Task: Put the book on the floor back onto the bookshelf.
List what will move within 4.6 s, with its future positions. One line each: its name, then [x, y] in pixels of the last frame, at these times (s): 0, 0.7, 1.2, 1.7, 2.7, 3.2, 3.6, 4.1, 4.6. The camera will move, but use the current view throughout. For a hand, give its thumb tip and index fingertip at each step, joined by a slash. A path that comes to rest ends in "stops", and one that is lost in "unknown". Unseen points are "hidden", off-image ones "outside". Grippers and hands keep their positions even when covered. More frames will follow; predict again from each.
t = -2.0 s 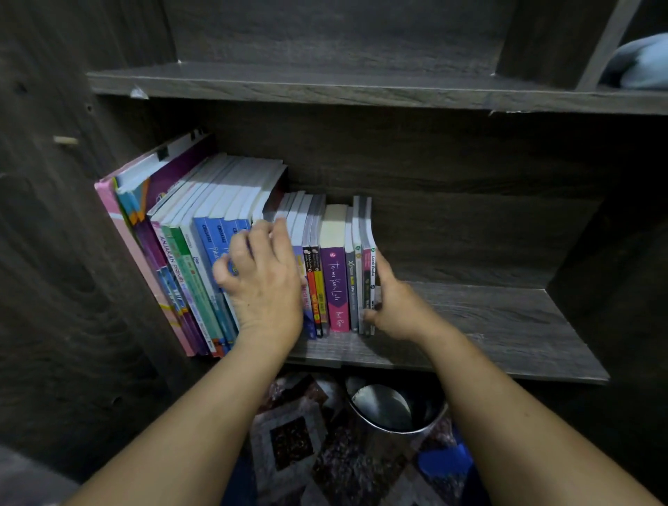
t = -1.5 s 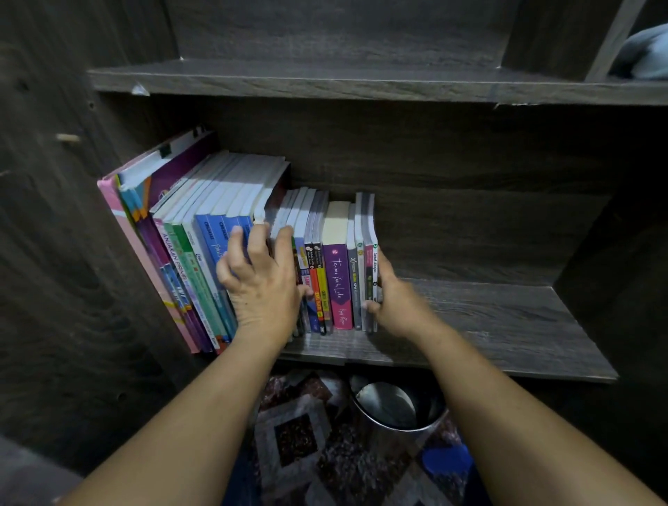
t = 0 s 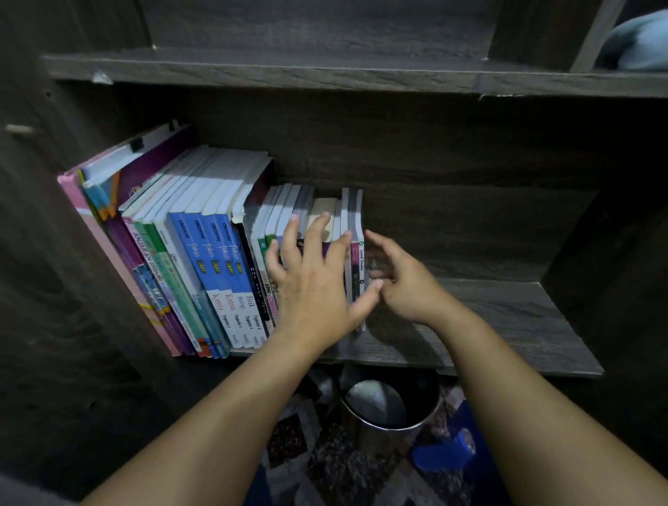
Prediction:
thin white book with pale cover: hidden [346, 291] [300, 353] [314, 306] [318, 281] stops
thin dark book with pink and gray spine: [356, 271] [356, 271] [356, 271] [356, 271] [356, 271] [347, 218] [305, 346] [284, 359] [289, 360]
thin yellow book with white spine: [362, 273] [362, 273] [362, 273] [384, 203] [365, 274] stops
thick purple and pink book: [325, 224] [325, 224] [323, 272] [350, 277] [336, 283] stops
gray Ekonomi Asas textbook: [338, 217] hidden hidden [363, 309] [335, 304] stops
left hand: [375, 281]/[342, 240] [334, 267]/[331, 205] [299, 278]/[306, 240] [288, 249]/[308, 190] [366, 285]/[351, 242] [355, 287]/[344, 215] [296, 283]/[310, 204] [275, 295]/[290, 225] [290, 294]/[303, 229]
right hand: [375, 284]/[364, 230] [368, 279]/[362, 214] [325, 269]/[315, 232] [346, 257]/[364, 241] [380, 289]/[364, 251] [378, 285]/[358, 245] [342, 261]/[340, 202] [312, 258]/[319, 233] [316, 254]/[312, 220]

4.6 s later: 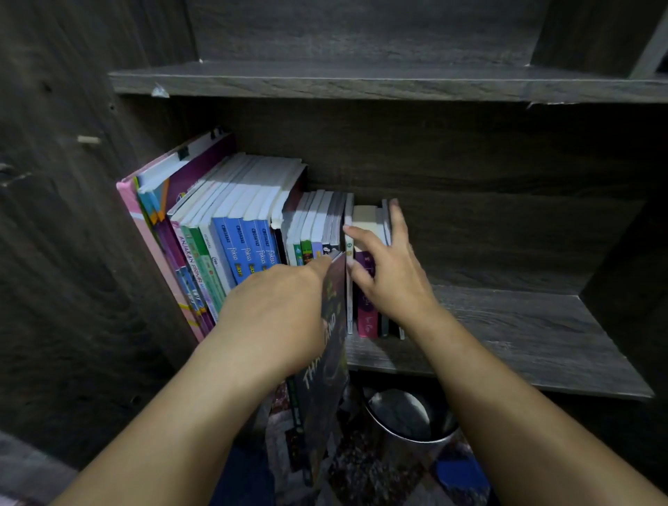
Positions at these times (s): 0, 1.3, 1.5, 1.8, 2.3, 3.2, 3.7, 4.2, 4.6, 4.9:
thin dark book with pink and gray spine: [323, 365] [344, 284] stops
thin yellow book with white spine: [387, 221] [387, 221] [387, 221] [387, 221] [409, 265] [349, 353] [369, 339] [362, 290] [357, 283] [357, 283]
thick purple and pink book: [365, 292] [365, 292] [365, 292] [365, 292] [365, 292] [379, 294] [408, 274] [387, 291] [372, 284] [373, 279]
gray Ekonomi Asas textbook: [384, 321] [384, 321] [384, 321] hidden hidden [400, 318] [436, 225] [406, 286] [388, 283] [391, 276]
left hand: [325, 300]/[340, 236] [340, 292]/[334, 230] [365, 296]/[370, 234] [415, 292]/[396, 235] [412, 291]/[394, 231] [337, 288]/[357, 224] [350, 282]/[374, 218] [372, 282]/[350, 226] [348, 288]/[334, 231] [299, 275]/[225, 236]
right hand: [348, 260]/[345, 226] [396, 300]/[388, 258] [417, 300]/[395, 273] [437, 303]/[412, 276] [448, 307]/[417, 275] [373, 260]/[365, 240] [406, 270]/[422, 240] [385, 310]/[403, 250] [372, 306]/[390, 244] [355, 301]/[400, 212]

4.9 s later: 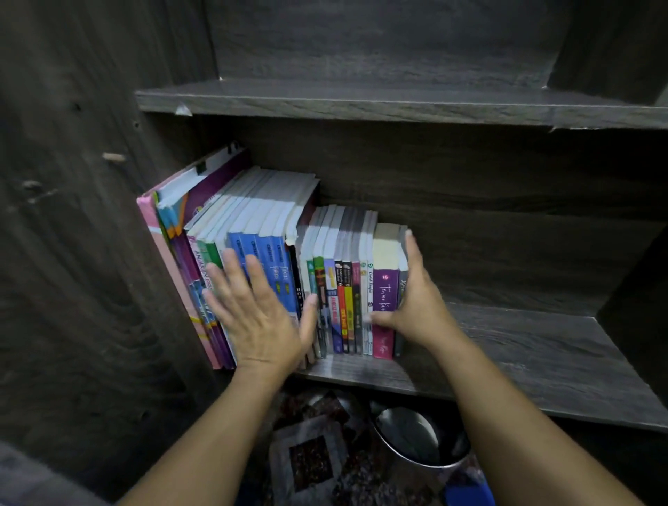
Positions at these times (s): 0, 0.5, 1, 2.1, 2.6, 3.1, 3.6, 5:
blue metal bookend: [469, 494] [469, 494] [469, 494] [524, 492] outside outside [632, 397] [460, 317]
left hand: [312, 291]/[241, 252] [310, 296]/[229, 250] [346, 308]/[308, 255] [516, 405]/[502, 371] [505, 406]/[502, 372] [459, 368]/[446, 328] [412, 298]/[391, 262] [388, 285]/[363, 230]
right hand: [367, 319]/[414, 230] [358, 318]/[395, 224] [387, 336]/[394, 251] [540, 478]/[534, 455] [551, 498]/[546, 492] outside [596, 310]/[604, 289] [475, 286]/[476, 252]

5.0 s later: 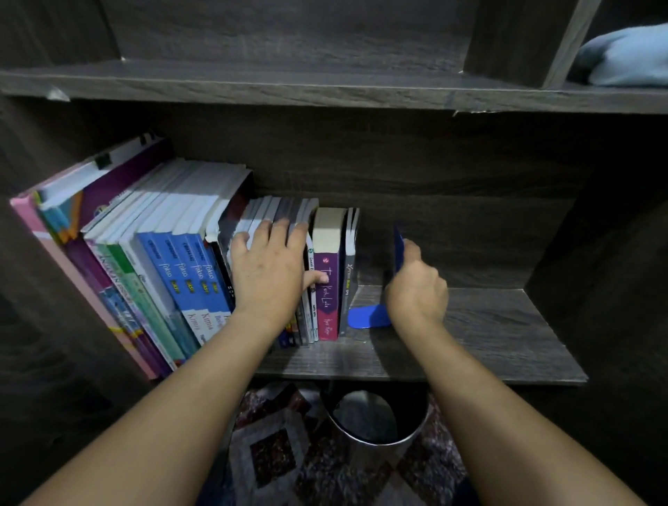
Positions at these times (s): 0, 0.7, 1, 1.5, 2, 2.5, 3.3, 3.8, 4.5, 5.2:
blue metal bookend: [386, 303] [360, 282] [359, 282] [375, 294] [379, 293] [369, 268] [353, 289] [351, 292] [349, 297] [320, 330]
left hand: [326, 275]/[297, 221] [313, 286]/[301, 216] [332, 282]/[306, 214] [289, 283]/[321, 216] [368, 257]/[320, 222] [358, 228]/[311, 175] [305, 290]/[309, 224] [282, 317]/[277, 229] [296, 313]/[279, 225] [238, 310]/[236, 233]
right hand: [410, 270]/[410, 236] [368, 266]/[368, 237] [368, 269]/[369, 238] [381, 295]/[380, 241] [389, 282]/[383, 239] [362, 290]/[364, 252] [346, 300]/[351, 250] [355, 318]/[355, 306] [354, 326]/[348, 308] [349, 296]/[334, 226]

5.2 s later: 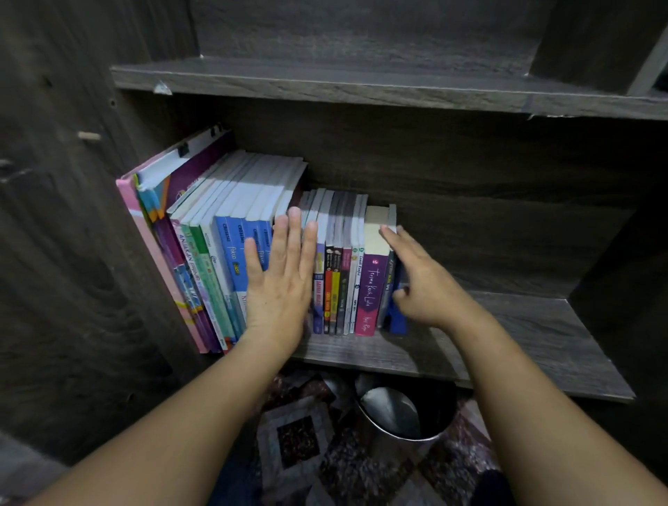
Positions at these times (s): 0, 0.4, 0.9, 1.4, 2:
left hand: [287, 296]/[296, 223] [309, 305]/[297, 222] [317, 305]/[298, 220] [327, 306]/[307, 221] [337, 314]/[308, 218]
right hand: [394, 290]/[385, 222] [376, 294]/[398, 222] [367, 283]/[376, 224] [383, 292]/[386, 218] [388, 294]/[400, 223]

